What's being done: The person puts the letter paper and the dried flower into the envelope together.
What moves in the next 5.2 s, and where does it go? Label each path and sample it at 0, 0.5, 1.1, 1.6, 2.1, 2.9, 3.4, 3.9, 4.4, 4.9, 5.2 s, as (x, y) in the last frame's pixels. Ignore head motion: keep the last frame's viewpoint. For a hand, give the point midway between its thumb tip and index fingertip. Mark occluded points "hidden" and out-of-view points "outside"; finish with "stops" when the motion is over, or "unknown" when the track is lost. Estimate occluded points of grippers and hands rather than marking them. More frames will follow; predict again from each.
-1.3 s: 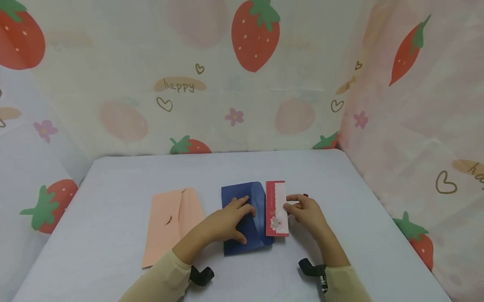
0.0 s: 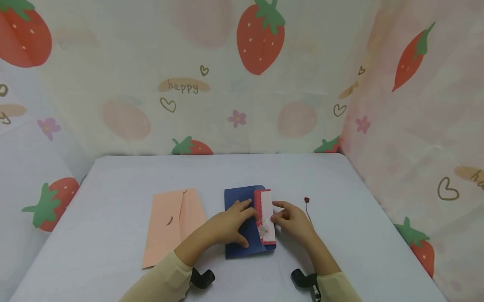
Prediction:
dried red flower: (308, 211) (308, 211) (308, 211) (308, 211) (308, 211) (308, 211) (308, 211) (310, 211) (309, 206) (294, 198) (283, 203)
right hand: (267, 206) (262, 210) (259, 211) (256, 215) (256, 215) (273, 205) (296, 202) (302, 215) (302, 211) (287, 207) (274, 211)

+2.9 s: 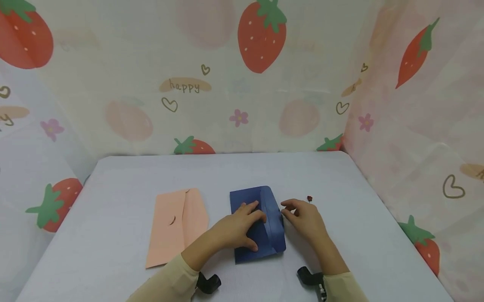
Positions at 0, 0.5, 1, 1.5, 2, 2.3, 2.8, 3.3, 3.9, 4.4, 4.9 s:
dried red flower: (310, 202) (310, 202) (313, 211) (312, 206) (296, 198) (285, 203) (276, 207) (271, 209) hidden hidden hidden
right hand: (276, 204) (299, 201) (305, 213) (305, 210) (289, 206) (277, 210) (270, 214) (266, 218) (262, 220) (261, 218) (261, 227)

